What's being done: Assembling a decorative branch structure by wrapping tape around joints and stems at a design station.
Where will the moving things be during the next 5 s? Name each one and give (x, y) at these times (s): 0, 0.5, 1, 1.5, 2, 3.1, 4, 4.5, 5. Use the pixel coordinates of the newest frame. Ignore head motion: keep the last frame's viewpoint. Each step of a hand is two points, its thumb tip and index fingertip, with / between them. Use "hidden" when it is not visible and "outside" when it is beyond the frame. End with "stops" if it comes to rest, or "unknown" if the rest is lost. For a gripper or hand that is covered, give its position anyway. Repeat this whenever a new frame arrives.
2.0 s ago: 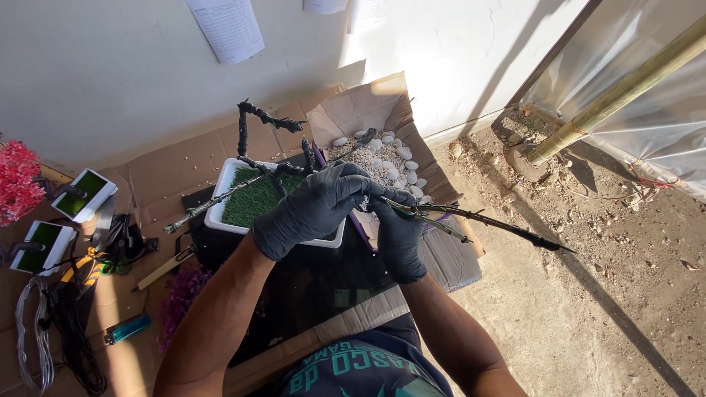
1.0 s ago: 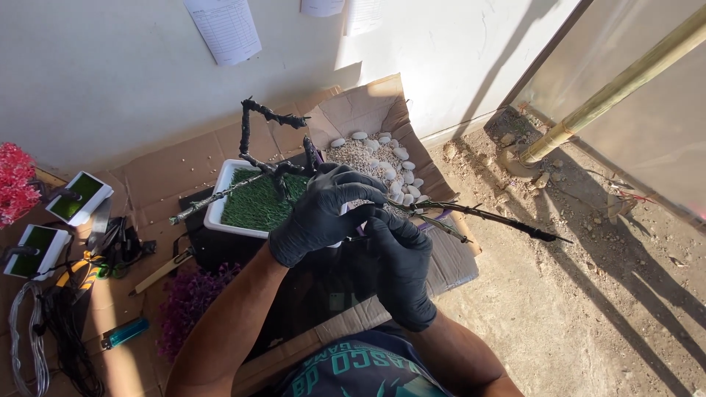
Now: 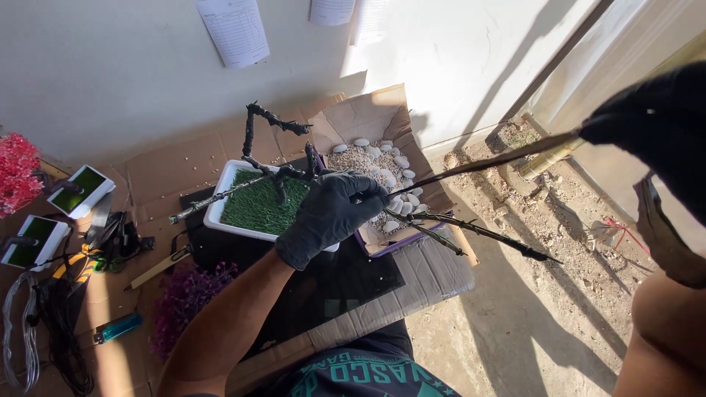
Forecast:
black plastic tape strip: (496, 161) (371, 118) (388, 192) (383, 197) (376, 219) (393, 261) (468, 233) (425, 136) (395, 177)
left hand: (390, 200)/(388, 195) (386, 195)/(386, 193) (391, 197)/(388, 199) (386, 198)/(385, 200) (380, 209)/(385, 203) (382, 211)/(385, 203) (391, 200)/(390, 190) (390, 192)/(393, 191) (396, 186)/(394, 184)
right hand: (597, 78)/(605, 79) (448, 157)/(457, 120) (372, 207)/(394, 189) (381, 196)/(390, 191) (376, 229)/(380, 224) (418, 245)/(404, 214) (519, 279)/(528, 254) (462, 154)/(471, 141) (387, 207)/(388, 201)

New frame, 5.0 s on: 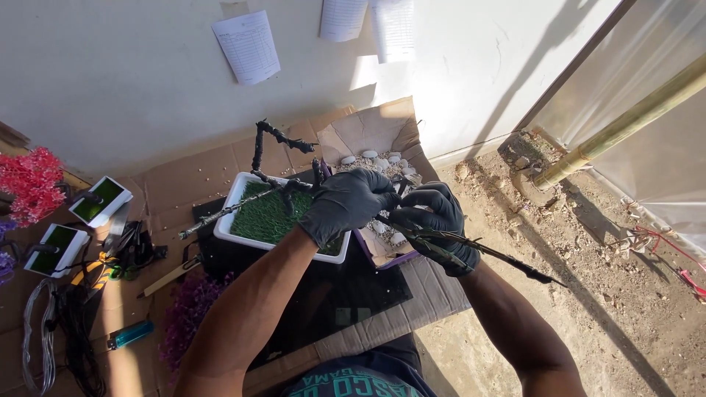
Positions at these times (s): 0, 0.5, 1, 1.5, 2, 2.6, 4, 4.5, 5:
black plastic tape strip: (402, 190) (392, 182) (393, 181) (395, 195) (407, 201) (397, 188) (395, 220) (393, 189) (391, 230)
left hand: (403, 198)/(402, 196) (392, 189)/(389, 197) (393, 188)/(391, 193) (390, 194)/(399, 176) (387, 194)/(393, 189) (381, 193)/(388, 195) (393, 221)/(394, 214) (389, 216)/(390, 210) (386, 217)/(391, 215)
right hand: (394, 219)/(394, 214) (401, 227)/(399, 216) (394, 223)/(392, 207) (392, 228)/(396, 205) (396, 211)/(407, 206) (390, 212)/(389, 206) (395, 235)/(403, 207) (381, 215)/(391, 210) (383, 243)/(384, 243)

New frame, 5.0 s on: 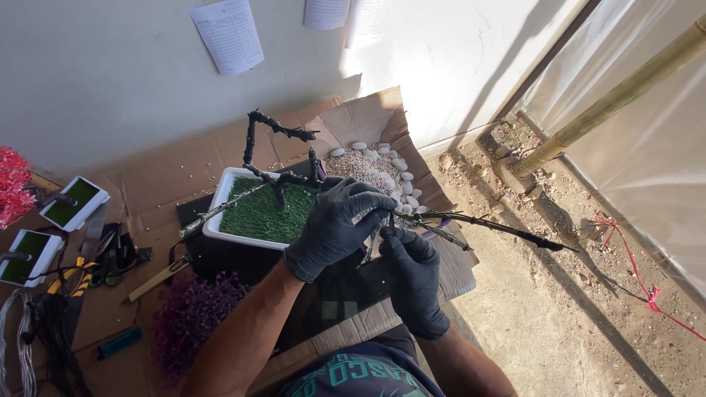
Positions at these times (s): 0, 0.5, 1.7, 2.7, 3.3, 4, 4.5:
black plastic tape strip: (390, 223) (392, 319) (484, 237) (428, 200) (393, 204) (383, 228) (388, 233)
left hand: (386, 210)/(392, 208) (390, 213)/(396, 207) (402, 201)/(400, 201) (395, 200)/(395, 203) (391, 202)/(395, 202) (391, 214)/(395, 209) (395, 213)/(398, 211)
right hand: (382, 236)/(383, 236) (416, 238)/(401, 220) (546, 342)/(572, 271) (420, 212)/(433, 194) (384, 193)/(395, 191) (371, 238)/(378, 234) (378, 243)/(381, 241)

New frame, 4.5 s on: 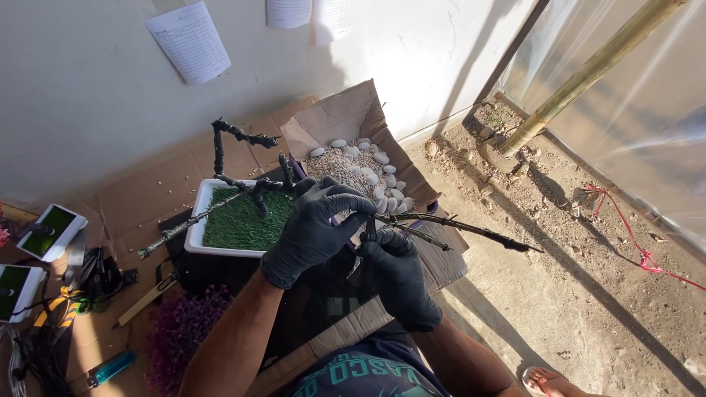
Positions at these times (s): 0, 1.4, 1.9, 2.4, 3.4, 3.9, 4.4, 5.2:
black plastic tape strip: (370, 232) (383, 230) (417, 259) (466, 152) (381, 200) (351, 171) (376, 230) (365, 258)
left hand: (373, 212)/(375, 210) (379, 211)/(379, 205) (384, 203)/(382, 195) (383, 205)/(383, 200) (383, 202)/(381, 204) (371, 216)/(377, 209) (373, 211)/(377, 209) (385, 227)/(381, 216)
right hand: (362, 242)/(365, 240) (383, 259)/(375, 250) (428, 339)/(432, 300) unknown

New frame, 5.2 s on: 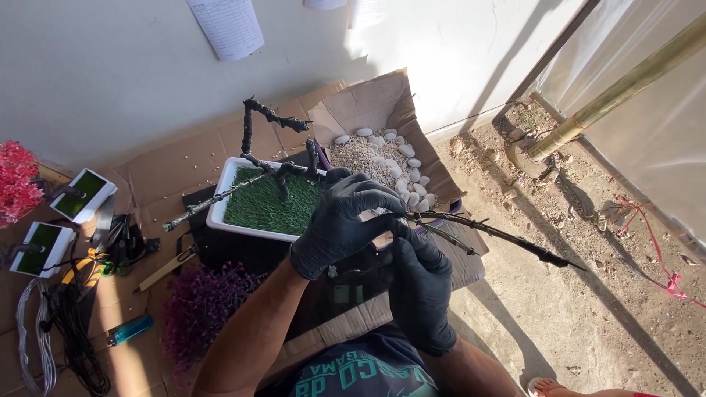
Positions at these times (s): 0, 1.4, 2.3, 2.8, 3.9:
black plastic tape strip: (381, 251) (396, 220) (421, 186) (410, 194) (399, 180)
left hand: (405, 222)/(402, 210) (402, 195)/(401, 188) (400, 193)/(400, 189) (403, 193)/(399, 189) (403, 197)/(404, 194)
right hand: (401, 244)/(394, 232) (413, 209)/(400, 165) (444, 125)/(430, 113) (461, 156)/(497, 115) (383, 199)/(390, 193)

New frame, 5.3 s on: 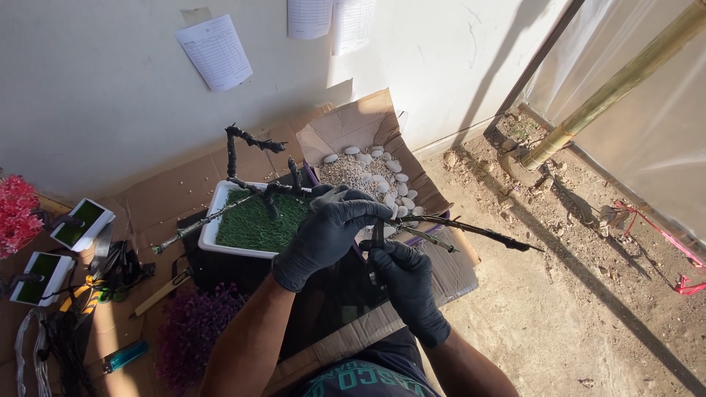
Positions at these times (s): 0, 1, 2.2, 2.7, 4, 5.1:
black plastic tape strip: (377, 236) (393, 257) (384, 214) (389, 223) stops
right hand: (365, 251)/(366, 245) (393, 294)/(407, 256) (381, 232)/(384, 207) (394, 216)/(401, 216) (392, 205)/(379, 198) (390, 214)/(385, 212)

